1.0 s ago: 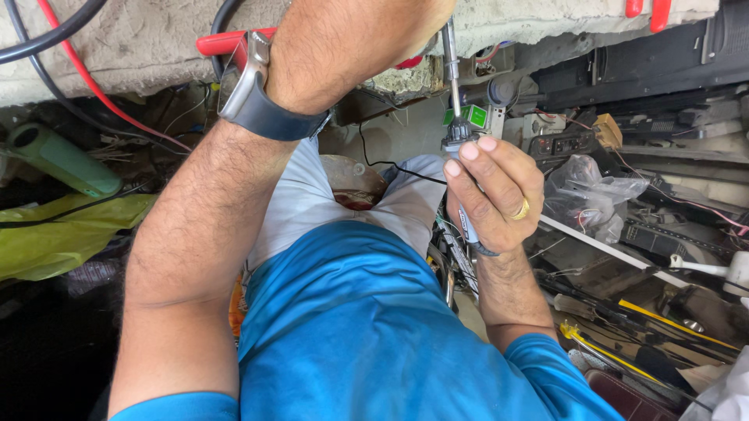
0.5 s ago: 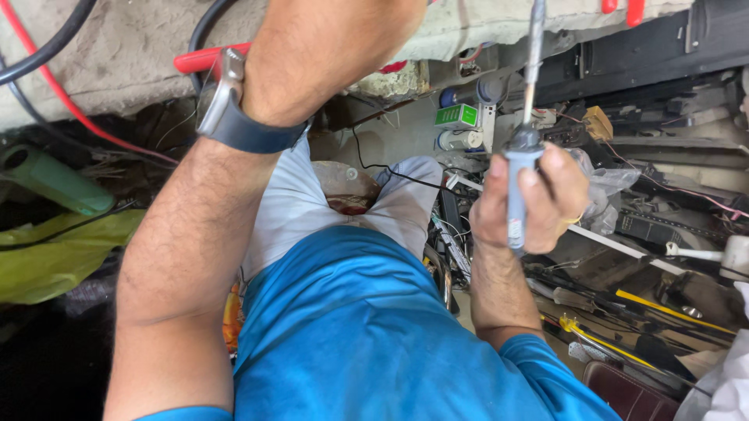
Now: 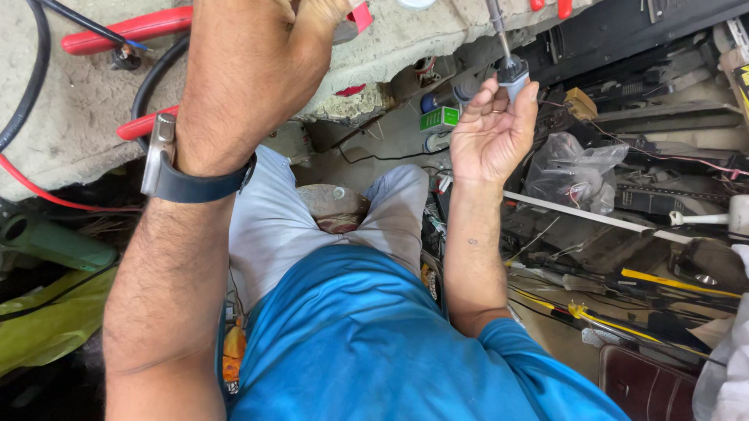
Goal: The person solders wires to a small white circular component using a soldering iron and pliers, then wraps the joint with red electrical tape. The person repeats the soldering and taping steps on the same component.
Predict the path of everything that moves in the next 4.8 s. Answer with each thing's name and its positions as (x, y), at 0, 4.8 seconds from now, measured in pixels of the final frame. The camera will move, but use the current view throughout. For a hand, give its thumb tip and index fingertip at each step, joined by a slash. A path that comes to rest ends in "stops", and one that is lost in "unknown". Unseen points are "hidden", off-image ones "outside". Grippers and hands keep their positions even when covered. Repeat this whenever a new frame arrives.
grey-handled soldering iron: (511, 72) (426, 155)
left hand: outside outside/(335, 9)
right hand: (537, 90)/(521, 74) (419, 177)/(437, 189)

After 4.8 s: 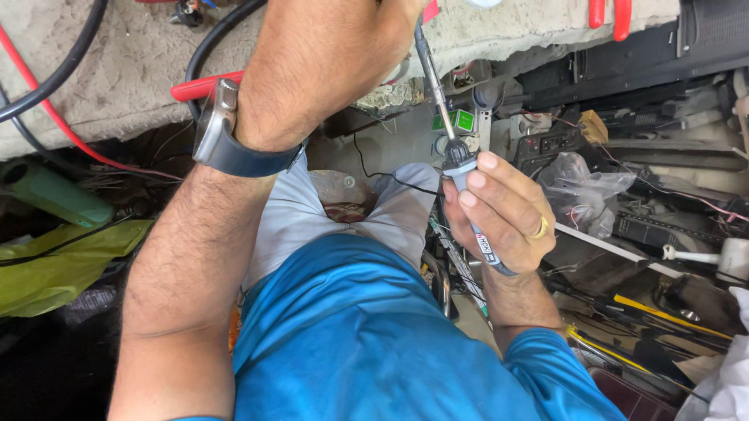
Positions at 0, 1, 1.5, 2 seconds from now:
grey-handled soldering iron: (459, 164) (448, 163) (471, 167) (551, 115)
right hand: (447, 184)/(466, 199) (434, 184)/(453, 197) (451, 187)/(472, 203) (588, 140)/(573, 130)

